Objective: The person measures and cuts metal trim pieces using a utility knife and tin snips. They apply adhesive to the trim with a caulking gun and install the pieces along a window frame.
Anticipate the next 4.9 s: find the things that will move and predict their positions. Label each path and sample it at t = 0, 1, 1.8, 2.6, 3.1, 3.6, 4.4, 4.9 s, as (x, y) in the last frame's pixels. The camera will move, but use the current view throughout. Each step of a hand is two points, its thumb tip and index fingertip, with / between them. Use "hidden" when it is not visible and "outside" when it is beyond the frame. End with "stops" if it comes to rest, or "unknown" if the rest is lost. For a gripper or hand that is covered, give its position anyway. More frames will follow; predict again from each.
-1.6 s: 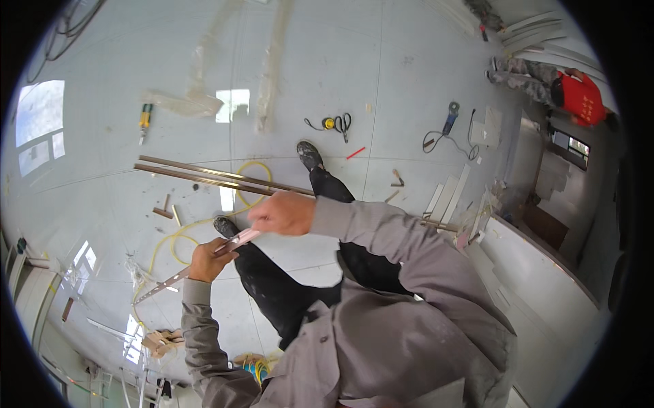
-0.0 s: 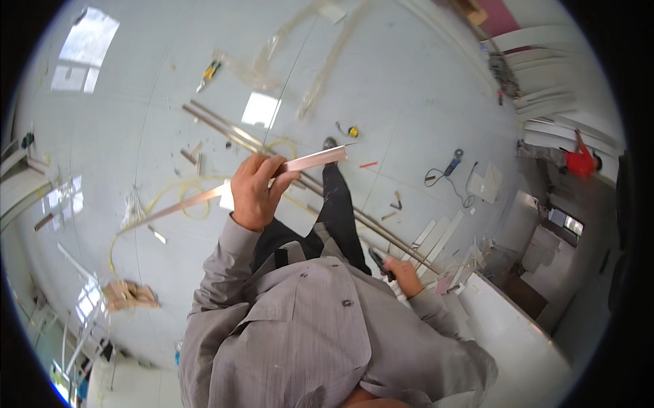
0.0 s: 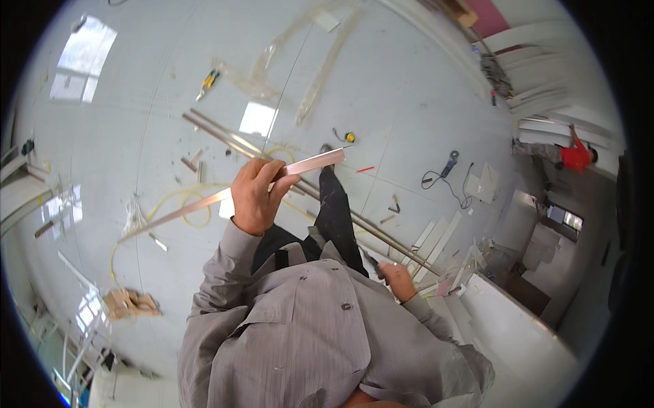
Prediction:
rose-gold metal trim strip: (209, 200) (226, 334) (244, 329) (243, 325) (245, 327) (248, 326) (249, 331) (246, 334)
black-handled tin snips: (373, 264) (378, 351) (383, 346) (386, 344) (386, 344) (388, 340) (392, 345) (390, 348)
left hand: (295, 179)/(283, 168) (313, 326)/(300, 315) (329, 324)/(317, 312) (330, 322)/(317, 311) (330, 324)/(318, 313) (329, 322)/(320, 312) (331, 328)/(322, 316) (330, 332)/(319, 320)
right hand: (378, 273)/(378, 271) (360, 375)/(357, 354) (370, 361)/(370, 360) (370, 362)/(371, 355) (370, 362)/(371, 354) (376, 355)/(378, 360) (375, 363)/(378, 361) (370, 367)/(374, 363)

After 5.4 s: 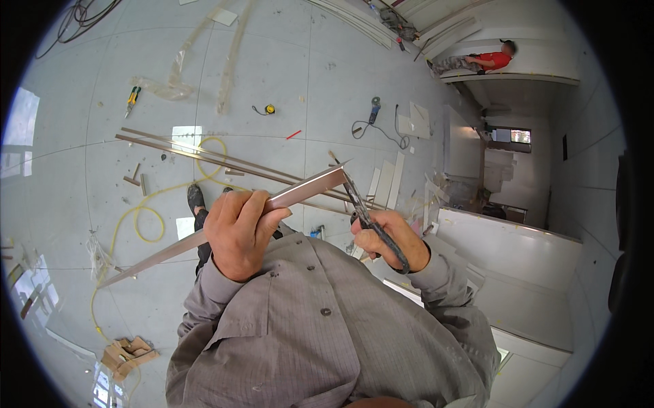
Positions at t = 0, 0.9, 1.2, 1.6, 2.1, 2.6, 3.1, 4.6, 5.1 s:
rose-gold metal trim strip: (194, 240) (193, 242) (195, 243) (198, 242) (199, 246) (189, 234) (180, 242) (202, 275) (215, 277)
black-handled tin snips: (360, 208) (364, 206) (366, 212) (369, 210) (370, 213) (377, 205) (394, 197) (409, 189) (404, 192)
left hand: (284, 211)/(264, 196) (286, 213)/(266, 195) (290, 214)/(268, 196) (293, 215)/(272, 199) (294, 216)/(272, 199) (277, 196)/(259, 183) (257, 187)/(250, 183) (279, 237)/(268, 228) (290, 243)/(277, 231)
right hand: (352, 235)/(360, 244) (350, 236)/(367, 242) (361, 239)/(365, 247) (357, 237)/(369, 249) (355, 241)/(369, 247) (367, 232)/(371, 235) (378, 229)/(406, 202) (427, 195)/(445, 175) (420, 193)/(439, 176)

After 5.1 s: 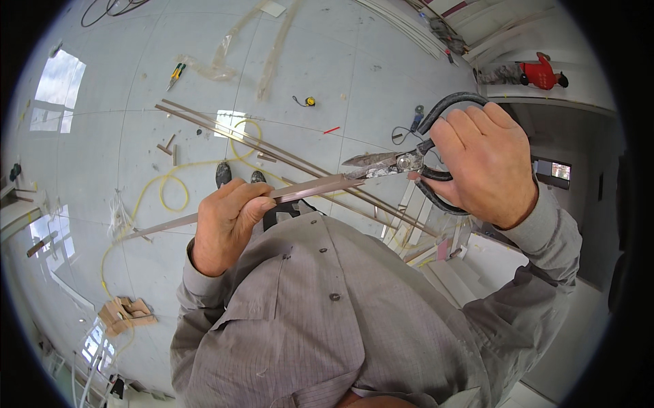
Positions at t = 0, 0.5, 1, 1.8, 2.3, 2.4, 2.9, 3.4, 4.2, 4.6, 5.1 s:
rose-gold metal trim strip: (190, 219) (189, 213) (185, 205) (182, 204) (174, 211) (175, 213) (161, 225) (173, 219) (172, 214) (175, 209) (175, 206)
black-handled tin snips: (408, 162) (402, 158) (404, 152) (410, 144) (411, 138) (411, 146) (410, 155) (425, 156) (409, 158) (407, 157) (401, 162)
left hand: (274, 200)/(267, 190) (272, 196)/(264, 185) (273, 196)/(260, 178) (268, 188)/(261, 178) (264, 192)/(258, 180) (263, 195)/(259, 185) (250, 192)/(254, 193) (265, 193)/(261, 189) (262, 189)/(256, 188) (265, 185)/(261, 181) (267, 186)/(261, 180)
right hand: (429, 169)/(449, 144) (421, 166)/(445, 141) (419, 159)/(447, 130) (429, 152)/(454, 119) (428, 157)/(451, 117) (427, 170)/(449, 124) (428, 212)/(438, 172) (430, 197)/(444, 137) (420, 213)/(429, 153) (418, 211)/(427, 149) (410, 211)/(432, 166)

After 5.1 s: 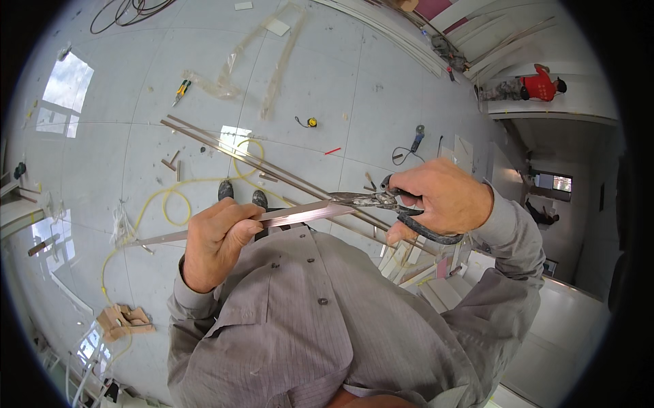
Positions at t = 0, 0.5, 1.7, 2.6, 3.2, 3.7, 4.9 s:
rose-gold metal trim strip: (180, 236) (175, 239) (201, 203) (222, 137) (239, 130) (233, 146) (279, 177)
black-handled tin snips: (385, 200) (393, 198) (405, 173) (446, 99) (447, 84) (481, 105) (373, 152)
left hand: (261, 222)/(257, 213) (260, 227)/(253, 213) (301, 179)/(282, 155) (339, 101)/(320, 84) (349, 88)/(332, 76) (334, 99)/(325, 93) (271, 178)/(267, 187)
right hand: (390, 247)/(416, 202) (398, 255)/(415, 199) (383, 191)/(430, 178) (423, 122)/(472, 123) (427, 108)/(476, 122) (452, 129)/(484, 137) (363, 174)/(355, 176)

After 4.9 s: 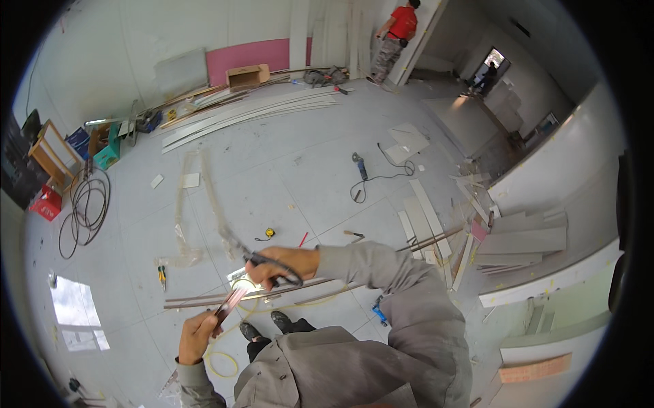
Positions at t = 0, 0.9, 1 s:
rose-gold metal trim strip: (222, 313) (206, 357) (207, 356)
black-handled tin snips: (252, 257) (302, 287) (303, 287)
left hand: (213, 318)/(222, 323) (265, 324)/(260, 313) (264, 323)/(260, 313)
right hand: (254, 279)/(257, 281) (292, 300)/(312, 302) (292, 302)/(313, 302)

